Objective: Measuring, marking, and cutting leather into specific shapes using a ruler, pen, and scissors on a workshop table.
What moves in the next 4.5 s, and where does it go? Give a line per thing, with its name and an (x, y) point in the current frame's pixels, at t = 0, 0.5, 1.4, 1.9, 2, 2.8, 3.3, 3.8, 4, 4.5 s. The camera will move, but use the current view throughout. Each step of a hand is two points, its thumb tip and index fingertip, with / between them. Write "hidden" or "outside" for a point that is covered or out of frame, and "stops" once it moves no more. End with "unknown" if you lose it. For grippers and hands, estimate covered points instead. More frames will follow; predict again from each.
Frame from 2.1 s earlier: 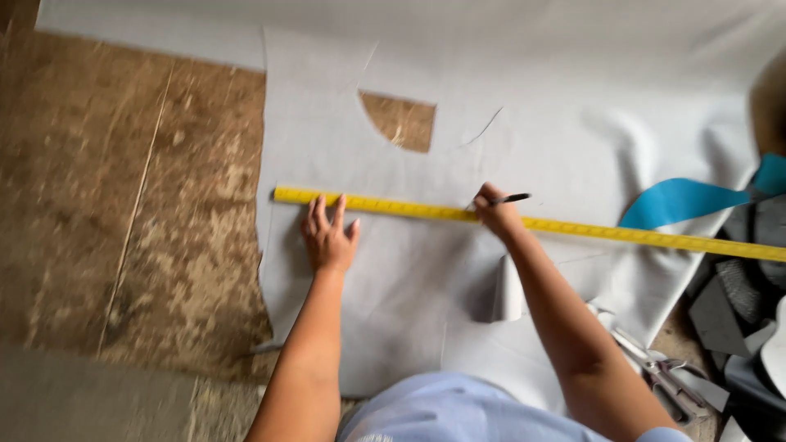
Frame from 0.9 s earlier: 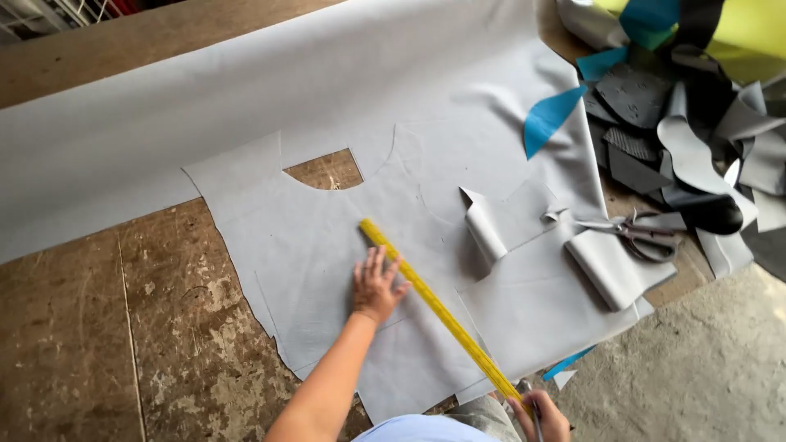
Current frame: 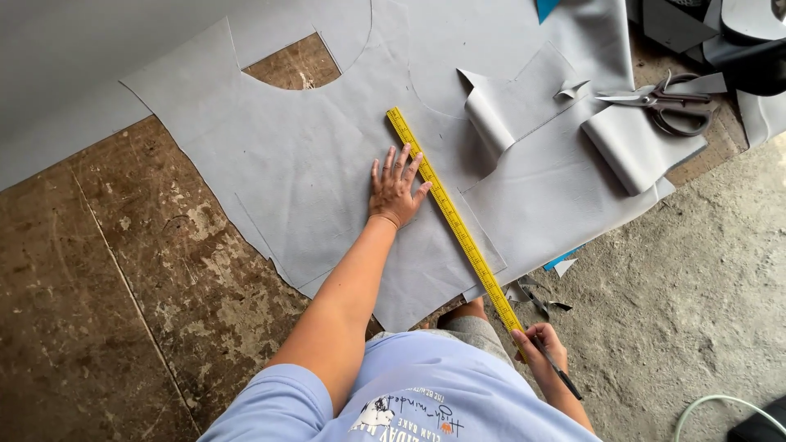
long yellow ruler: (464, 239) (475, 256) (467, 250) (453, 224) (452, 219) (467, 240) (484, 239) (486, 229) (486, 227) (471, 208)
black-capped ballpoint pen: (559, 371) (580, 391) (494, 168) (429, 121) (425, 120) (534, 305) (557, 323) (556, 302) (528, 255) (436, 102)
left hand: (430, 183)/(421, 152) (433, 182)/(423, 156) (434, 191)/(422, 163) (433, 185)/(424, 157) (432, 181)/(421, 151) (432, 187)/(421, 160) (442, 166)/(425, 134) (451, 166)/(427, 126) stops
right hand: (514, 333)/(526, 338) (529, 352)/(542, 357) (443, 159)/(443, 150) (399, 126)/(398, 126) (400, 125)/(400, 127) (509, 291)/(529, 277) (534, 313)/(546, 309) (540, 307)/(546, 302) (586, 261)/(572, 258) (424, 96)/(419, 93)

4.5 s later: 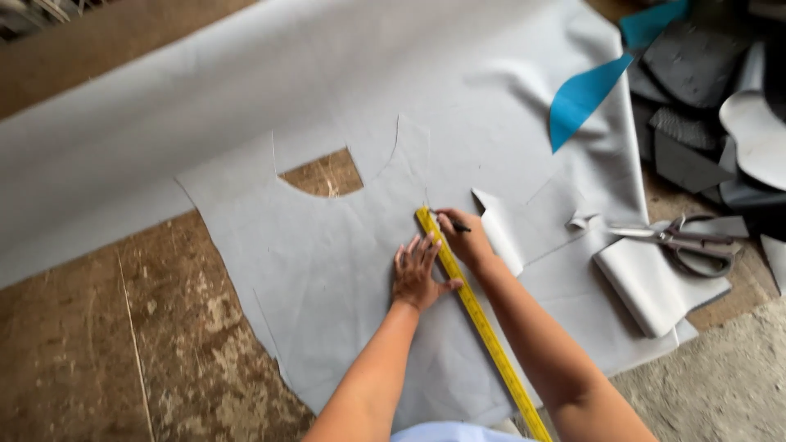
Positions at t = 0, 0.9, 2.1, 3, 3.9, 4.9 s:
long yellow ruler: (481, 325) (493, 344) (468, 235) (443, 235) (456, 228) (487, 153)
black-capped ballpoint pen: (452, 222) outside (509, 209) (345, 258) (495, 213) (500, 189)
left hand: (464, 286)/(440, 241) (435, 287)/(414, 260) (338, 293)/(302, 304) (337, 287)/(302, 302) (340, 289)/(300, 300) (470, 338)/(468, 316)
right hand: (441, 217)/(437, 212) outside/(616, 430) (499, 227)/(487, 215) (326, 264)/(318, 262) (489, 221)/(486, 216) (640, 249)/(645, 224)

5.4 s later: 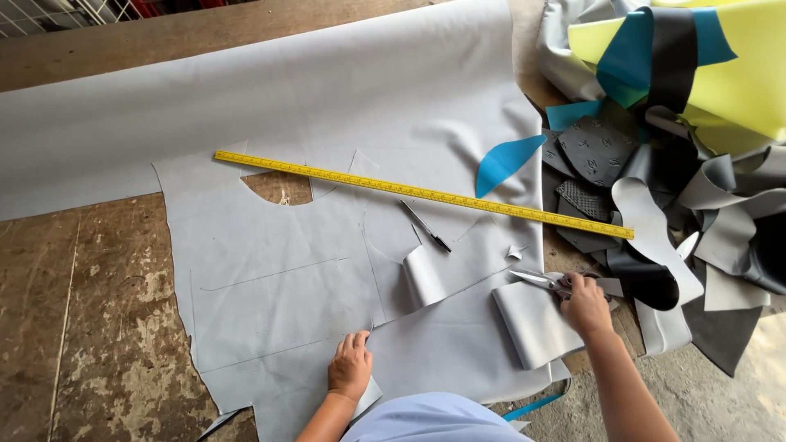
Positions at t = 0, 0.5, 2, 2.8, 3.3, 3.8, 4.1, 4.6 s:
large dark-handled scissors: (559, 286) (577, 292) (384, 334) (337, 344) (313, 357) (272, 366) (247, 374) (364, 321)
angular grey leather offcut: hidden hidden hidden hidden hidden (300, 407) (293, 410) (285, 357)
large grey leather sheet: (338, 184) (338, 184) (350, 255) (332, 263) (309, 271) (298, 271) (300, 260) (300, 260)
left hand: (362, 350)/(367, 333) (362, 361)/(367, 340) (360, 364)/(362, 356) (355, 371)/(359, 364) (339, 379)/(346, 371) (352, 401)/(356, 394) (355, 409)/(358, 405) (302, 384)/(307, 373)
right hand: (566, 300)/(568, 274) (565, 298)/(572, 275) (367, 351)/(373, 344) (315, 364)/(326, 353) (286, 381)/(304, 367) (242, 391)/(265, 376) (205, 403)/(231, 385) (326, 328)/(339, 333)

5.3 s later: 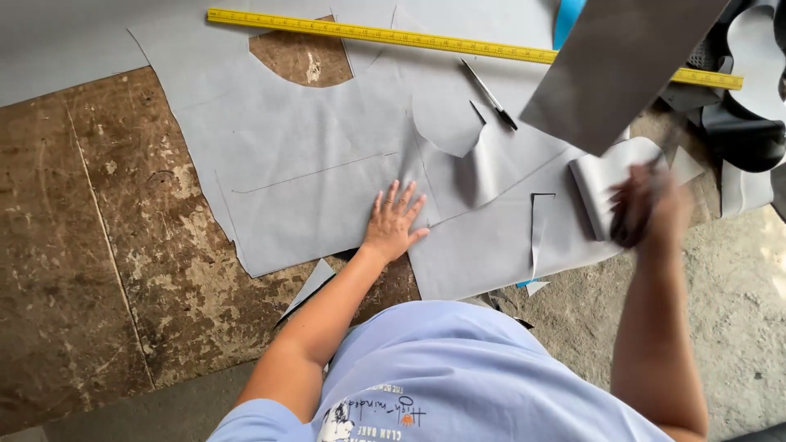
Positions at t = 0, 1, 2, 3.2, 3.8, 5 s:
large dark-handled scissors: (639, 206) (466, 249) (444, 197) (431, 192) (410, 196) (331, 214)
angular grey leather offcut: (620, 68) (580, 80) stops
large grey leather sheet: (375, 123) (364, 119) (353, 113) (396, 114) (381, 116) (352, 105)
left hand: (429, 228)/(425, 192) (437, 209)/(439, 210) (437, 229)/(430, 234) (413, 211)/(415, 216) (415, 224)/(415, 232) (429, 248)/(426, 249)
right hand: (624, 170)/(613, 185) (445, 231)/(451, 248) (422, 184)/(437, 204) (418, 208)/(431, 203) (391, 213)/(402, 207) (317, 236)/(334, 223)

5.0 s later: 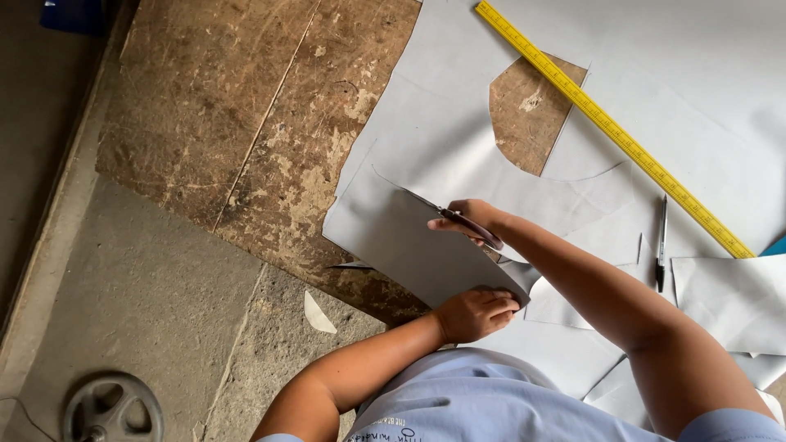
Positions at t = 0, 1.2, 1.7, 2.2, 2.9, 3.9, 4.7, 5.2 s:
large dark-handled scissors: (454, 217) (372, 223) hidden hidden (576, 392) (581, 404) (610, 396) (608, 372)
rectangular grey and black leather strip: (424, 252) hidden hidden (558, 261) (471, 230) (483, 244) (492, 260) (493, 264)
large grey leather sheet: (577, 160) (631, 198) stops
right hand: (431, 225)/(447, 225) (373, 206)/(391, 200) (535, 183)/(522, 173) unknown

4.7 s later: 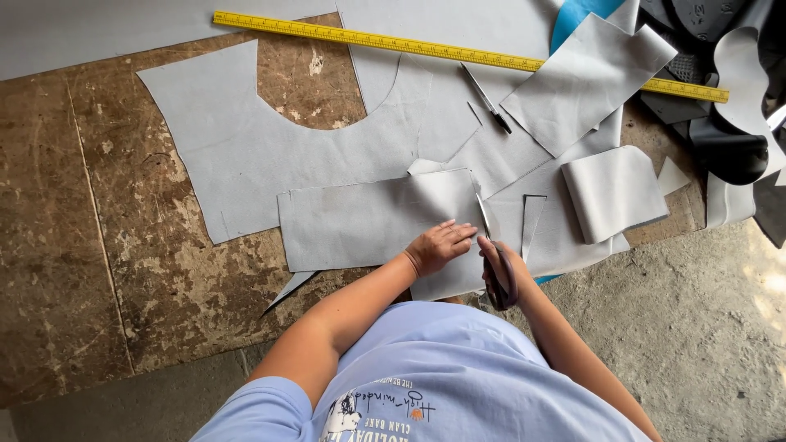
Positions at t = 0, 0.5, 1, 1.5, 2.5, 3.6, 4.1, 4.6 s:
large dark-handled scissors: (496, 255) (487, 238) (502, 194) (487, 195) (487, 195) (487, 195) (487, 195) hidden
rectangular grey and black leather strip: (378, 221) (378, 224) (355, 221) (332, 234) (323, 242) (395, 204) (440, 207) (455, 204)
left hand: (469, 244)/(467, 245) (467, 252)/(463, 253) (330, 238)/(328, 241) (376, 275)/(385, 281) (308, 262)/(292, 259) (353, 206)/(348, 198) (440, 198)/(434, 197) (455, 199)/(435, 193)
right hand: (476, 237)/(479, 257) (475, 219)/(482, 243) (495, 186)/(510, 194) (393, 204)/(388, 184) (403, 227)/(400, 214) (465, 170)/(459, 168) (485, 184)/(477, 181) (498, 173)/(488, 172)

